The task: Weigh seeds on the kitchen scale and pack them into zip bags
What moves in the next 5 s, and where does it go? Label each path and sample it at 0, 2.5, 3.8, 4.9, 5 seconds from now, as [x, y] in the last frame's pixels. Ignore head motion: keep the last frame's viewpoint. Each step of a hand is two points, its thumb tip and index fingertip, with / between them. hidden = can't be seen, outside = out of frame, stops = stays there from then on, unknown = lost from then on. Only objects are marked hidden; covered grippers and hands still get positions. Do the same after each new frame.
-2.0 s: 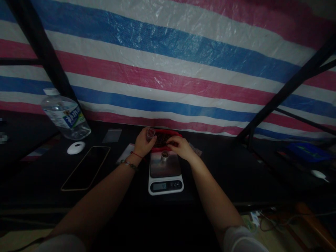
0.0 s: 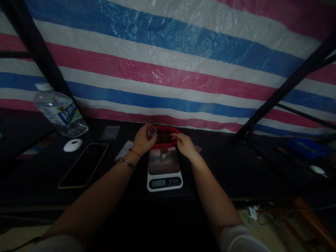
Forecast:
small clear zip bag: [151, 132] [147, 141] [163, 139] stops
left hand: [156, 135]/[153, 128] [145, 129]/[156, 134] [161, 136]/[160, 134] stops
right hand: [178, 140]/[169, 136] [155, 138]/[154, 137] [169, 134]/[168, 135] stops

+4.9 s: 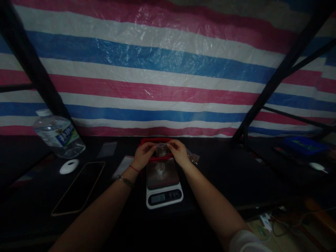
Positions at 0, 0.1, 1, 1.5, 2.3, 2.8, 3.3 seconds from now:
small clear zip bag: [162, 150] [162, 150] [161, 151] [162, 152] [162, 155] [162, 151] [188, 138]
right hand: [168, 145]/[167, 146] [167, 145]/[167, 146] [166, 147]/[165, 147] [165, 148]/[165, 150] [162, 151]/[161, 153] [168, 146]/[166, 147] [192, 130]/[189, 131]

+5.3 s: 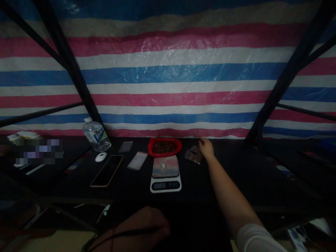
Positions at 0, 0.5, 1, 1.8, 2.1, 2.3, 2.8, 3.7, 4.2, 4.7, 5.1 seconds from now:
small clear zip bag: [138, 160] [138, 160] [138, 160] [142, 156] [139, 151] [140, 147] [144, 148] [168, 145] [166, 145] [161, 141] [160, 141]
right hand: [200, 141]/[199, 138] [201, 142]/[200, 139] [202, 141]/[200, 140] [201, 141]/[199, 139] [191, 141]/[188, 140] [181, 144]/[178, 142] [169, 147]/[166, 144] [165, 149]/[164, 151] [164, 151]/[164, 154] [168, 149]/[167, 151] [167, 148]/[163, 146]

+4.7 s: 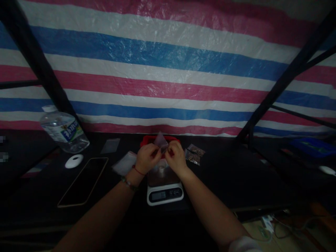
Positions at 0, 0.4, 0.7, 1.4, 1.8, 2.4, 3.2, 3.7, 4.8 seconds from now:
small clear measuring cup: [162, 169] [162, 169] [162, 169] [163, 165] [163, 166] [163, 166] [163, 166] [163, 166] [158, 162]
small clear zip bag: [161, 141] [158, 141] [162, 148] [137, 138] [140, 140] [140, 142] [139, 143] [144, 143] [155, 155]
left hand: [160, 150]/[159, 153] [162, 155]/[164, 153] [158, 158]/[164, 144] [145, 140]/[138, 130] [145, 143]/[141, 135] [144, 144]/[141, 141] [145, 144]/[141, 141] [148, 145]/[146, 139] [160, 162]/[158, 154]
right hand: [168, 150]/[166, 153] [167, 149]/[161, 146] [161, 153]/[160, 147] [162, 174]/[156, 161] [163, 155]/[160, 148] [150, 153]/[146, 149] [165, 153]/[159, 149] [162, 151]/[159, 149] [159, 152]/[156, 150]

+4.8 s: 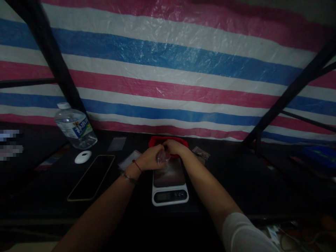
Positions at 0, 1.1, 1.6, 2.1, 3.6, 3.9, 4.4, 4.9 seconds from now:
small clear measuring cup: [163, 162] [162, 149] [166, 147] [166, 149] [170, 144] [170, 145] [173, 146] [168, 165]
small clear zip bag: [161, 155] [161, 146] [164, 145] [161, 146] [156, 140] [153, 143] [153, 144] [154, 146]
left hand: [165, 163]/[163, 155] [161, 150]/[162, 146] [170, 154]/[170, 148] [166, 151]/[163, 147] [162, 144]/[158, 136] [160, 146]/[156, 138] [159, 147]/[156, 139] [161, 150]/[157, 141]
right hand: [164, 153]/[161, 151] [175, 150]/[173, 147] [177, 152]/[175, 151] [171, 152]/[169, 151] [167, 148]/[167, 140] [167, 148]/[167, 139] [171, 149]/[172, 138] [169, 174]/[165, 162]

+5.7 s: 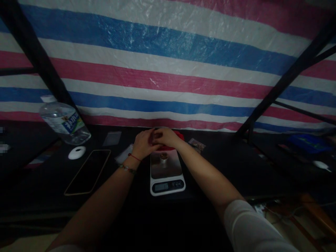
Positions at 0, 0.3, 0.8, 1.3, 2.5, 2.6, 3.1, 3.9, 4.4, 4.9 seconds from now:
small clear zip bag: [153, 137] [153, 138] [151, 139] [148, 137] [147, 137] [147, 137] [146, 137] [147, 136] stops
left hand: [161, 145]/[155, 130] [159, 143]/[156, 132] [158, 143]/[154, 135] [155, 140]/[150, 134] [154, 139]/[149, 134] [154, 139]/[149, 133] [154, 139]/[149, 133] [154, 139]/[149, 133] [156, 140]/[152, 133] [156, 141]/[153, 134]
right hand: [154, 141]/[152, 140] [156, 137]/[154, 138] [170, 138]/[167, 139] [160, 141]/[157, 139] [166, 141]/[163, 143] [166, 144]/[162, 147] [161, 157]/[156, 155] [171, 139]/[167, 138] [165, 141]/[163, 137] [165, 140]/[163, 140]

